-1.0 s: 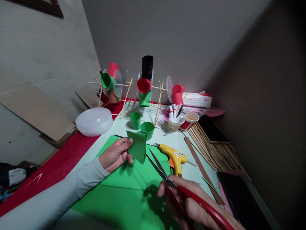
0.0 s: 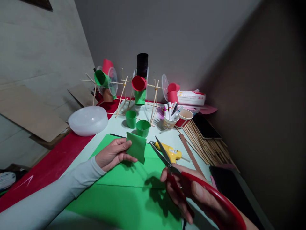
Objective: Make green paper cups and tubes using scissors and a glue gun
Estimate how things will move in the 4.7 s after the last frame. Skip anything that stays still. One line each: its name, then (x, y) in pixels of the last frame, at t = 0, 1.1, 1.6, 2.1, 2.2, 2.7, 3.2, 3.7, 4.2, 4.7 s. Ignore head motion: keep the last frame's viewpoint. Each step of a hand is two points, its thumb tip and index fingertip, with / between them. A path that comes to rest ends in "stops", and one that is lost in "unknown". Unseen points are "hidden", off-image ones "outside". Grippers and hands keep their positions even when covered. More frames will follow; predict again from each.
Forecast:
red-handled scissors: (174, 172) (168, 177) (170, 177) (167, 177) (166, 176) (165, 177) (161, 180) (160, 181) (174, 164) (163, 168)
small green paper piece: (137, 147) (135, 145) (140, 154) (140, 157) (140, 156) (140, 158) (143, 167) (144, 169) (145, 171) (143, 195)
left hand: (135, 144)/(133, 147) (132, 142)/(134, 144) (138, 150)/(127, 154) (140, 152)/(133, 158) (139, 152)/(131, 158) (138, 153)/(128, 158) (143, 162)/(132, 166) (143, 165)/(133, 169) (143, 165)/(144, 171) (133, 196)/(150, 195)
right hand: (184, 185)/(162, 182) (180, 190)/(160, 182) (182, 190)/(158, 189) (167, 185)/(154, 187) (172, 185)/(154, 188) (164, 177)/(162, 196) (159, 183)/(154, 194) (157, 181)/(158, 177) (166, 163)/(167, 159) (154, 185)/(156, 164)

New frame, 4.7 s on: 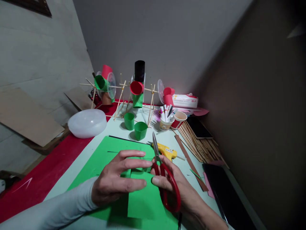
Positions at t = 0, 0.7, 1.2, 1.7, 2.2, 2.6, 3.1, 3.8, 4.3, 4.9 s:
red-handled scissors: (160, 165) (167, 164) (174, 158) (163, 164) (163, 164) (163, 166) (161, 178) (161, 176) (158, 175) (156, 176)
small green paper piece: (142, 188) (146, 178) (145, 163) (145, 164) (146, 167) (140, 175) (128, 145) (131, 148) (134, 154) (136, 160)
left hand: (133, 189)/(148, 189) (142, 164)/(143, 162) (135, 170)/(142, 173) (147, 179)/(150, 185) (148, 185)/(151, 179) (145, 165)/(139, 167) (130, 137)/(127, 138) (131, 141)/(128, 142) (135, 146)/(131, 148) (137, 151)/(131, 153)
right hand: (151, 179)/(154, 162) (152, 172)/(163, 156) (160, 160)/(170, 150) (150, 167)/(160, 156) (149, 170)/(159, 155) (151, 170)/(158, 159) (163, 190)/(154, 188) (162, 183)/(153, 186) (157, 177)/(152, 187) (155, 177)/(150, 177)

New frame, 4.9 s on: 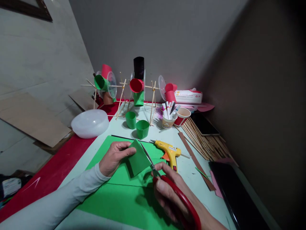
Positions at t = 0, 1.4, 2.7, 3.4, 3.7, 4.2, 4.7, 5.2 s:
red-handled scissors: (158, 175) (181, 159) (194, 138) (201, 141) stops
yellow glue gun: (171, 151) (171, 151) (171, 151) (166, 152) (170, 153) (190, 158) (197, 161) (196, 160)
small green paper piece: (138, 158) (139, 165) (126, 153) (133, 155) (134, 156) (139, 156) (150, 172) (151, 171)
left hand: (138, 149)/(133, 152) (141, 157)/(143, 156) (129, 139)/(127, 144) (129, 143)/(129, 143) (133, 148)/(134, 146) (131, 162)/(142, 153) (143, 194)/(155, 180) (139, 181)/(152, 174)
right hand: (157, 177)/(152, 176) (169, 159)/(177, 152) (194, 146)/(193, 146) (167, 159)/(176, 149) (171, 159)/(174, 147) (179, 155)/(180, 139) (180, 155)/(182, 138) (180, 155)/(181, 141)

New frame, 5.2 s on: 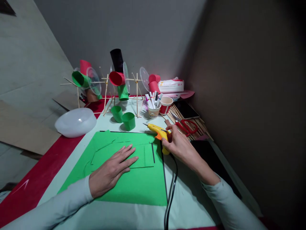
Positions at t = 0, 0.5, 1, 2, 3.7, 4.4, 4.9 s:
yellow glue gun: (162, 134) (158, 127) (176, 133) (178, 136) (169, 137) hidden hidden
small green paper piece: (137, 156) (144, 159) stops
wide green paper tube: (129, 121) (129, 121) (128, 122) (134, 152) (134, 152) hidden hidden
left hand: (127, 167)/(139, 158) (121, 126)/(125, 120) (125, 125)/(126, 127) (124, 160)/(132, 163) (131, 158)/(129, 165) unknown
right hand: (163, 139)/(164, 127) (159, 131)/(163, 132) (174, 138)/(170, 143) (173, 140)/(165, 144) (170, 143)/(170, 152) unknown

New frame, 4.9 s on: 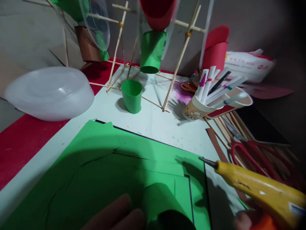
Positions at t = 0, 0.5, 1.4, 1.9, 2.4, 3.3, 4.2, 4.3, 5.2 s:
wide green paper tube: hidden (171, 226) outside outside (171, 216) outside outside outside (150, 198)

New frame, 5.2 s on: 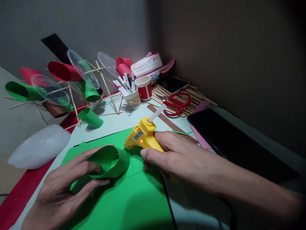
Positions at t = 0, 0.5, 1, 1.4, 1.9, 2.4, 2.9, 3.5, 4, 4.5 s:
yellow glue gun: (145, 137) (141, 139) (140, 141) (140, 140) (141, 138) (140, 138) (138, 140) (140, 140) stops
wide green paper tube: (110, 162) (110, 162) (110, 161) (110, 160) (117, 163) stops
left hand: (99, 186)/(102, 172) (96, 178)/(101, 171) unknown
right hand: (143, 153)/(158, 163) (143, 152)/(155, 162) (144, 154)/(152, 161) (144, 154)/(152, 162) (143, 152)/(153, 164) (141, 152)/(152, 161) (143, 155)/(147, 164) (145, 153)/(155, 164) (144, 153)/(155, 164) (147, 155)/(158, 167)

